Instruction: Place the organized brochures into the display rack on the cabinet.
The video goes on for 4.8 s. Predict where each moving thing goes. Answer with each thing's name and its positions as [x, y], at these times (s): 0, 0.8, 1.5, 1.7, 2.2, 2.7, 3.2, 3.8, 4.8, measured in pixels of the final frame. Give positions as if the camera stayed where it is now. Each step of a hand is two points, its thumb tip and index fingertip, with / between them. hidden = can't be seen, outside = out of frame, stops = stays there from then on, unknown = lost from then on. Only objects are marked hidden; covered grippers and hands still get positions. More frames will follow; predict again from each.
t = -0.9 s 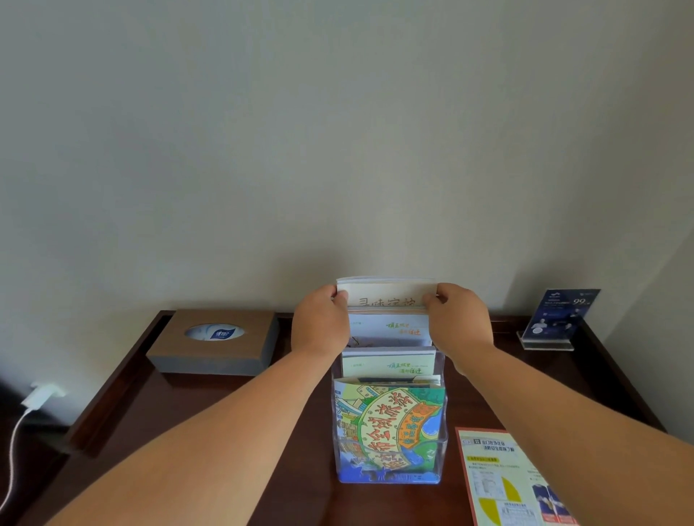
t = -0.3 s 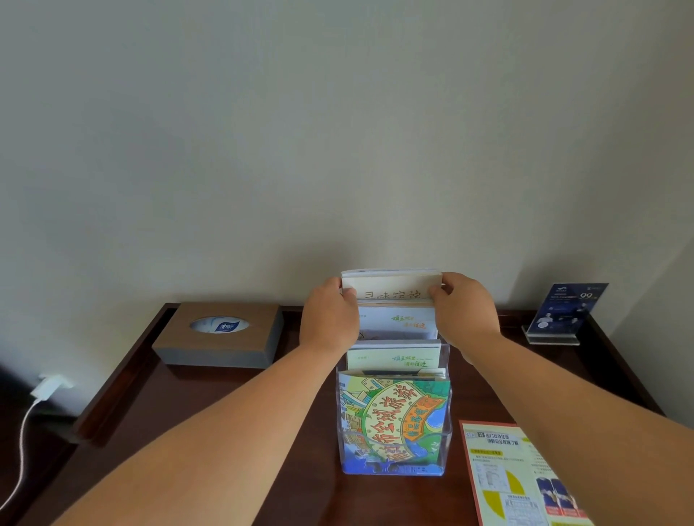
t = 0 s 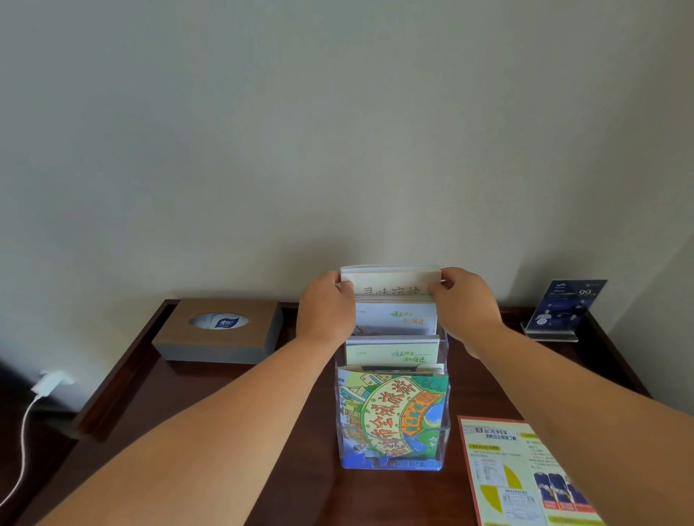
red folding brochure: [531, 477] [531, 477] [531, 477] [531, 477] [602, 521] [612, 525] [607, 520] [610, 480] outside
left hand: [339, 276]/[345, 283] [340, 344]/[343, 363] [481, 406]/[482, 400] [528, 497]/[524, 486] [534, 509]/[503, 477] [505, 473]/[512, 481] [553, 503]/[533, 514] [561, 494]/[567, 478] [568, 459]/[551, 418]
right hand: [439, 281]/[429, 280] [439, 351]/[436, 357] [579, 421]/[571, 419] [671, 523]/outside outside/[638, 513] outside/[617, 518] outside [623, 495]/[621, 479] [558, 525]/[569, 435]

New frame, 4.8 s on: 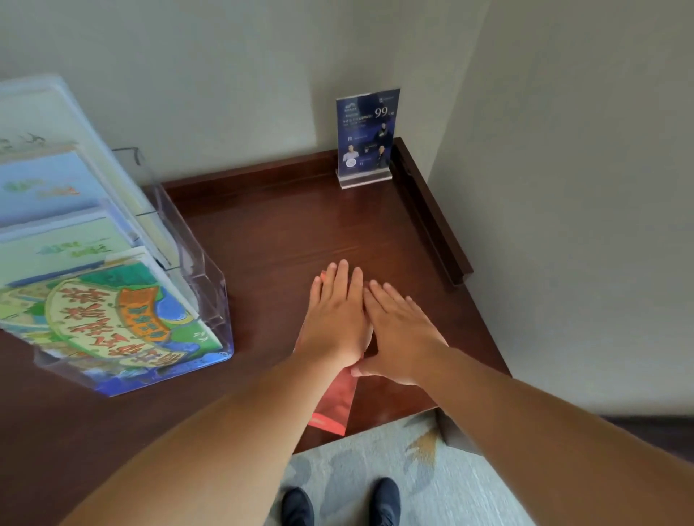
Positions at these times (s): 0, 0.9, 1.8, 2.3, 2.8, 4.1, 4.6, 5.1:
red folding brochure: [338, 374] [336, 347] [266, 328] outside [42, 307] [47, 218] stops
clear acrylic display rack: [114, 280] [114, 280] [114, 280] [114, 280] [114, 280] [116, 285] [142, 221] [150, 178]
left hand: [364, 302]/[355, 265] [358, 384]/[333, 326] [214, 321]/[208, 337] outside outside/[7, 325] [22, 349]/[58, 349] [68, 279]/[102, 270] [87, 239]/[113, 221]
right hand: [347, 366]/[364, 278] [344, 349]/[371, 283] [296, 306]/[291, 314] [33, 244]/[10, 253] [91, 267]/[72, 274] [154, 321]/[167, 312] [177, 252]/[184, 249] [182, 212]/[190, 204]

